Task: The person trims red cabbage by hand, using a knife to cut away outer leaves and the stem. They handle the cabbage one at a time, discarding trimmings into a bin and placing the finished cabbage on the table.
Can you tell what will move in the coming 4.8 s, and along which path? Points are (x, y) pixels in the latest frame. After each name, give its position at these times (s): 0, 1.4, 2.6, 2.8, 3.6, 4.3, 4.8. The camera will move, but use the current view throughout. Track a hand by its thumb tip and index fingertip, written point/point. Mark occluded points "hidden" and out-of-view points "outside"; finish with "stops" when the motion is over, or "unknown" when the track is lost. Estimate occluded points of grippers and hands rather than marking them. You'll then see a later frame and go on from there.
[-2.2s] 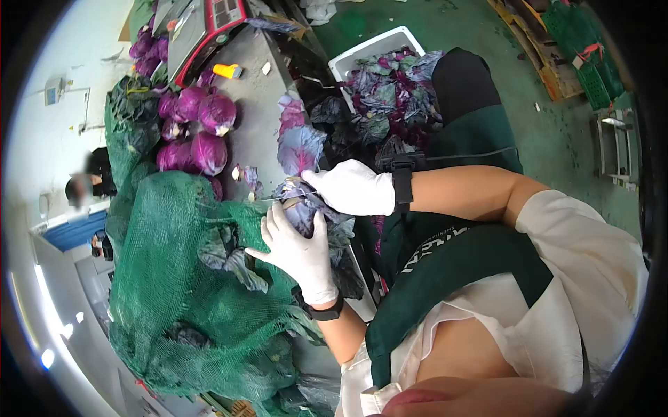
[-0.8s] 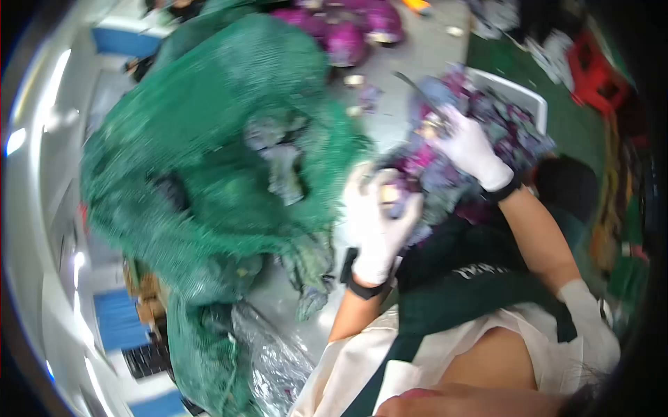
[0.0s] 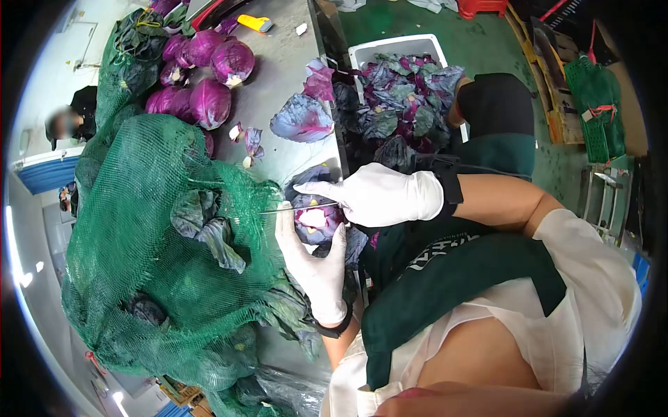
knife: (303, 207) (282, 217) hidden hidden (308, 141) (311, 140) (374, 81)
red cabbage: (315, 217) (309, 222) (303, 241) (297, 245) (315, 198) (340, 204) (302, 189)
blue-grey cabbage leaf: (311, 179) (298, 189) (292, 171) stops
left hand: (340, 228)/(288, 206) (337, 223)/(285, 201) (309, 253)/(276, 226) (301, 265)/(267, 220) (347, 206)/(281, 184) (354, 223)/(303, 164) (287, 185)/(307, 154)
right hand: (350, 212)/(302, 185) (320, 208)/(308, 194) (337, 186)/(314, 172) (340, 151)/(340, 136) (355, 189)/(349, 176) (369, 168)/(365, 154) (410, 122)/(404, 117)

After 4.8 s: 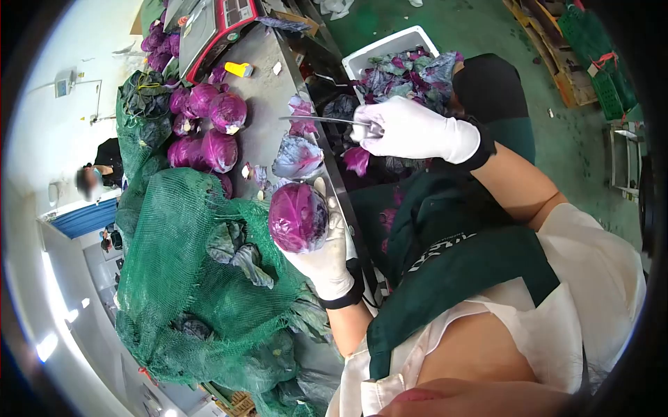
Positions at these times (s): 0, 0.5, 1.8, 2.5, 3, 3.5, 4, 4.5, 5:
knife: (326, 120) (299, 214) (365, 113) (363, 131) (361, 148) (346, 166) (255, 204) (237, 205) (263, 201)
red cabbage: (299, 217) (303, 202) (189, 142) (193, 128) stops
red cabbage: hidden hidden hidden hidden (264, 243) (286, 245) (275, 212) (283, 205) (290, 222)
left hand: (279, 219)/(293, 190) (267, 220)/(297, 179) (173, 162)/(195, 141) (223, 226)/(207, 244) outside/(309, 10) (298, 69)/(292, 63) (288, 230)/(256, 222) (294, 202)/(258, 193) (303, 225)/(262, 221)
right hand: (366, 148)/(361, 143) (353, 205)/(348, 193) (388, 118)/(390, 112) (401, 135)/(402, 128) (391, 159)/(392, 149) (371, 172)/(367, 168) (297, 212)/(276, 184) (265, 194)/(269, 182) (297, 160)/(295, 151)

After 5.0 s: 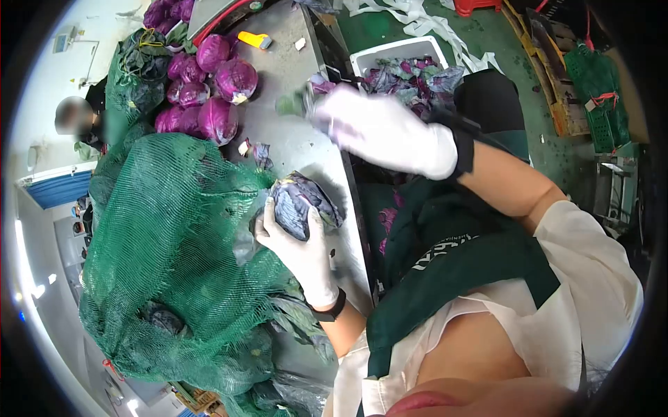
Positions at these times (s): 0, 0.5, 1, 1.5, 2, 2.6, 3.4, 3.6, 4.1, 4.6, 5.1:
knife: (270, 179) (300, 179) (313, 150) (294, 225) (281, 199) (268, 171) (295, 224) (289, 225) (289, 196) (299, 158) (269, 194)
red cabbage: (301, 206) (305, 196) (303, 231) (305, 236) (307, 254) (308, 250) (297, 238) (297, 236) (302, 247) (280, 262) (304, 220)
cabbage stem piece: hidden (302, 171) (302, 159) (309, 150) (309, 150) (309, 150) (309, 150) (309, 150) (309, 150) (316, 129) (358, 119)
purple cabbage leaf with blue edges: hidden hidden hidden hidden hidden (301, 193) (284, 147) stops
left hand: (314, 212)/(268, 201) (322, 200)/(279, 193) (318, 241)/(272, 227) (326, 235)/(277, 231) (333, 259)/(280, 253) (327, 263)/(284, 252) (316, 240)/(266, 235) (319, 236)/(267, 230) (330, 254)/(274, 241) (266, 290)/(257, 256) (311, 235)/(270, 193)
right hand: (332, 133)/(329, 124) (336, 176)/(333, 168) (335, 170)/(330, 165) (336, 217)/(296, 203) (318, 174)/(296, 164) (299, 179)/(306, 173) (336, 227)/(298, 206) (330, 227)/(292, 208) (323, 217)/(303, 202) (333, 182)/(316, 169) (300, 212)/(291, 193)

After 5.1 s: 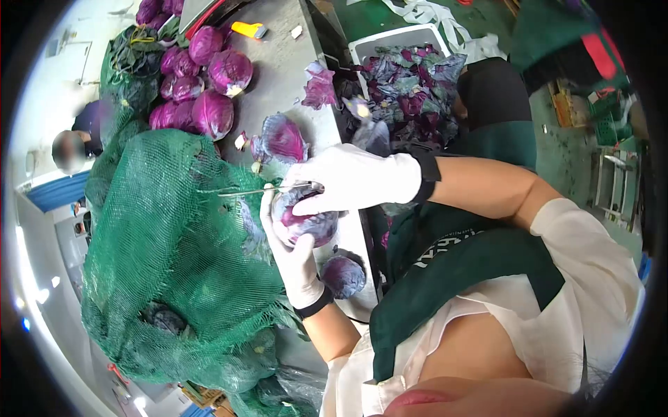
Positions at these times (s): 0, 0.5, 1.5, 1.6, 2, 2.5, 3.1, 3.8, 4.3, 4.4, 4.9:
knife: (266, 191) (297, 134) (305, 187) (302, 184) (305, 170) (308, 195) (312, 220) (305, 163) (295, 206) (306, 202) (347, 120)
red cabbage: (305, 217) (310, 220) (331, 233) (333, 236) (323, 236) (290, 228) (318, 225) (338, 227) (335, 238) (337, 242) (318, 258)
left hand: (312, 234)/(268, 189) (321, 253)/(286, 206) (352, 255)/(299, 215) (355, 256)/(306, 218) (327, 266)/(290, 214) (261, 249)/(279, 211) (346, 228)/(286, 217) (364, 229)/(310, 221) (369, 252)/(299, 222) (369, 256)/(301, 228) (329, 298)/(267, 235)
right hand: (300, 209)/(290, 190) (329, 142)/(329, 135) (327, 211)/(313, 192) (332, 210)/(325, 197) (352, 213)/(351, 212) (351, 191)/(328, 163) (354, 217)/(331, 200) (335, 185)/(330, 186) (340, 221)/(340, 198) (344, 223)/(343, 203) (379, 143)/(378, 130)

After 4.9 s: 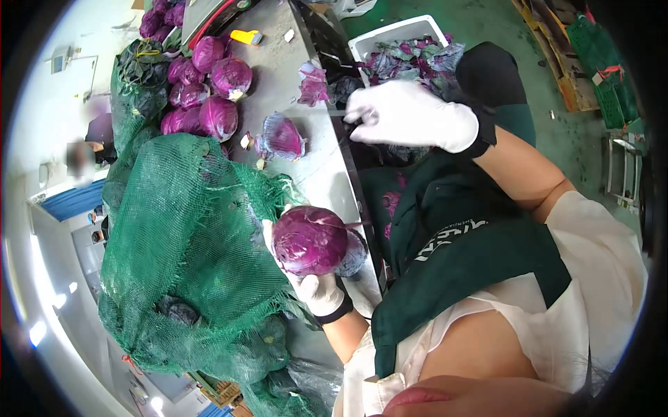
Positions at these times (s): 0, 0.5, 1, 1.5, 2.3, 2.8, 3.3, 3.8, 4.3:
knife: (332, 113) (312, 145) (283, 242) (304, 247) (300, 191) (302, 204) (310, 154) (357, 91) (321, 191)
red cabbage: (310, 241) (299, 241) (295, 233) (290, 211) (315, 217) (325, 210) (330, 204) (312, 219) (319, 199)
left hand: (318, 278)/(266, 223) (264, 264)/(283, 212) (281, 231)/(288, 203) (259, 240)/(274, 200) (340, 219)/(285, 209) (355, 204)/(293, 202) (357, 206)/(306, 199) (341, 259)/(279, 214) (316, 231)/(303, 191)
right hand: (363, 132)/(362, 119) (355, 176)/(355, 169) (329, 228)/(312, 211) (352, 247)/(351, 243) (342, 191)/(313, 169) (340, 200)/(316, 181) (335, 158)/(324, 156) (384, 99)/(377, 85) (383, 209)/(374, 197)

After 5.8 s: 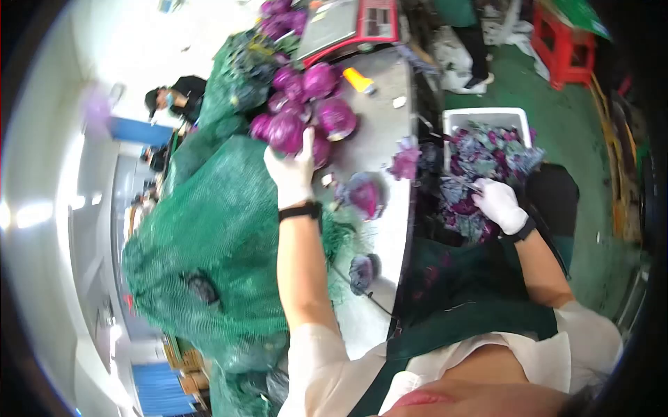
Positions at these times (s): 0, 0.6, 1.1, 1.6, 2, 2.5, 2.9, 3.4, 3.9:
knife: (461, 185) (453, 187) (455, 199) (450, 195) (391, 251) (372, 253) (370, 245) (366, 251) (361, 258)
red cabbage: (286, 132) (318, 102) stops
red cabbage: hidden hidden (250, 160) (270, 237) (365, 275) (370, 270) (352, 280) (355, 263) (364, 264)
left hand: (304, 130)/(288, 125) (219, 233)/(220, 228) (248, 171)/(241, 162) (260, 243)/(267, 228) (376, 297)/(344, 266) (383, 284)/(349, 263) (341, 291)/(331, 278) (369, 266)/(343, 244) (379, 273)/(345, 252)
right hand: (477, 197)/(477, 188) (474, 198)/(467, 188) (473, 212)/(464, 198) (464, 211)/(457, 194) (418, 265)/(408, 252) (400, 266)/(403, 255) (396, 258)/(394, 245) (406, 252)/(389, 231) (402, 268)/(373, 239)

